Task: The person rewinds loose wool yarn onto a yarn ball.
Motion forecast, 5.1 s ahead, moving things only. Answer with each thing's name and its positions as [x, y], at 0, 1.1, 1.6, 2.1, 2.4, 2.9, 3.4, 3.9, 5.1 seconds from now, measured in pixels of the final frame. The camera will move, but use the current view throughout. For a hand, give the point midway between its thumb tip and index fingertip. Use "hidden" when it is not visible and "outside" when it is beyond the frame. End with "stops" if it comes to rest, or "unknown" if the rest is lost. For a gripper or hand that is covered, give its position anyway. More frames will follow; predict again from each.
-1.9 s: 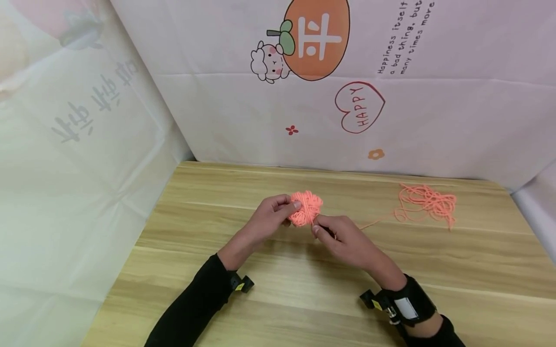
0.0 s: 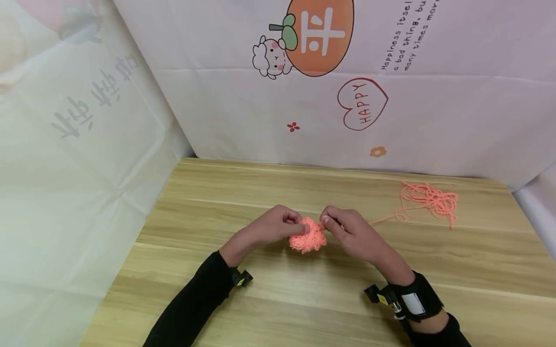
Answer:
coral yarn ball: [308, 236] [307, 204] [309, 206] [316, 214] [312, 221] [312, 217] [313, 216] [312, 212] [311, 226]
left hand: [307, 233] [306, 203] [308, 208] [318, 216] [318, 220] [313, 215] [315, 213] [313, 211] [317, 226]
right hand: [328, 224] [321, 228] [330, 207] [324, 215] [320, 222] [330, 207] [330, 216] [319, 218] [328, 226]

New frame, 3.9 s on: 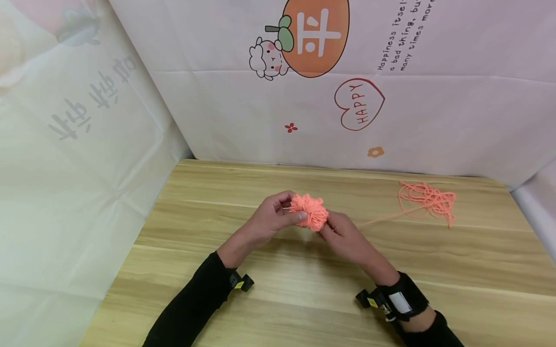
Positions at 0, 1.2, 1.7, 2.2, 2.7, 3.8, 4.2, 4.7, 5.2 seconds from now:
coral yarn ball: [309, 212] [308, 226] [316, 243] [317, 235] [308, 213] [308, 221] [314, 233] [316, 237] [312, 221]
left hand: [310, 212] [315, 226] [320, 241] [319, 231] [308, 208] [312, 218] [318, 229] [319, 232] [313, 216]
right hand: [316, 218] [325, 227] [328, 221] [327, 220] [318, 227] [324, 229] [331, 219] [330, 220] [320, 225]

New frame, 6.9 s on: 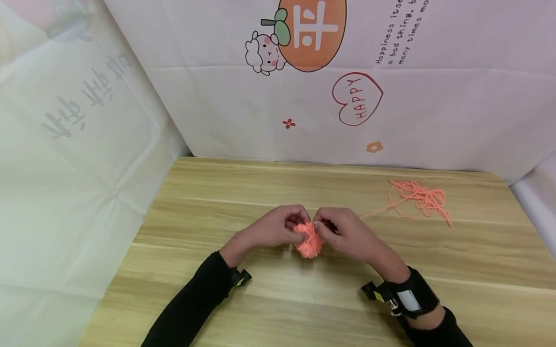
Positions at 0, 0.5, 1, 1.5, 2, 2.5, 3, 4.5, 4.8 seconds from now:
coral yarn ball: [308, 240] [312, 245] [312, 231] [303, 205] [303, 207] [308, 224] [313, 234] [308, 212] [303, 202]
loose coral yarn: [420, 198] [420, 198] [419, 199] [416, 200] [412, 203] [412, 203] [412, 203] [404, 206] [399, 207]
left hand: [313, 233] [315, 238] [312, 224] [302, 202] [303, 206] [311, 221] [314, 229] [306, 209] [301, 204]

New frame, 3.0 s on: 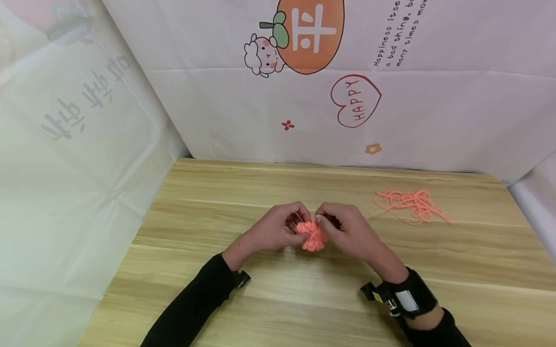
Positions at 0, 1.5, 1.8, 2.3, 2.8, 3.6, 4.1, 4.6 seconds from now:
coral yarn ball: [312, 235] [307, 213] [302, 204] [302, 209] [306, 227] [313, 239] [313, 222] [304, 204]
loose coral yarn: [410, 204] [403, 207] [398, 208] [393, 209] [386, 216] [387, 217] [383, 219] [380, 219]
left hand: [314, 231] [305, 210] [300, 206] [301, 211] [307, 226] [310, 234] [308, 220] [300, 206]

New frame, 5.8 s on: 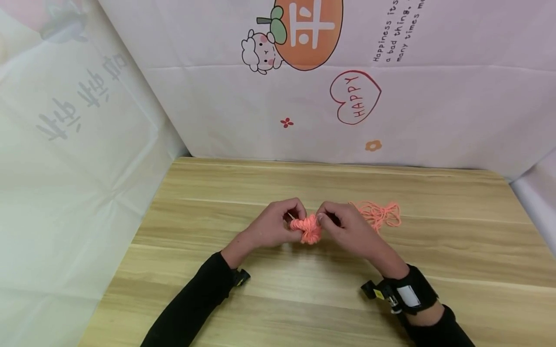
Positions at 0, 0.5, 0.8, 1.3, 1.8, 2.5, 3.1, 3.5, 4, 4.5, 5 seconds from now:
coral yarn ball: [308, 229] [314, 239] [313, 227] [304, 202] [302, 203] [303, 221] [304, 232] [307, 229] [303, 208] [301, 200] [309, 205]
loose coral yarn: [378, 215] [377, 214] [375, 214] [364, 219] [366, 222] [372, 224] stops
left hand: [308, 228] [310, 235] [308, 227] [300, 207] [299, 208] [301, 222] [298, 227] [302, 227] [298, 212] [296, 205] [303, 212]
right hand: [323, 220] [324, 221] [321, 221] [313, 227] [316, 227] [320, 222] [323, 218] [322, 217] [315, 224] [313, 226] [314, 207]

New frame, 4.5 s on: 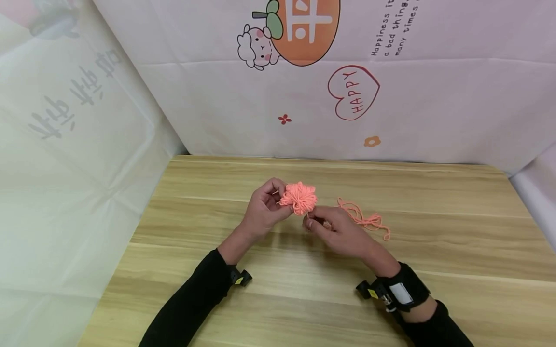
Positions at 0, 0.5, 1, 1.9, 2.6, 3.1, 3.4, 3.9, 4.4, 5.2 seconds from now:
coral yarn ball: [299, 198] [307, 202] [310, 207] [296, 199] [299, 203] [305, 219] [310, 228] [315, 233] [313, 221] [296, 193]
left hand: [294, 203] [301, 209] [310, 209] [299, 199] [303, 205] [310, 217] [314, 226] [317, 231] [313, 221] [296, 195]
right hand: [311, 224] [312, 204] [314, 208] [311, 220] [313, 224] [320, 216] [324, 211] [323, 213] [324, 214] [317, 219]

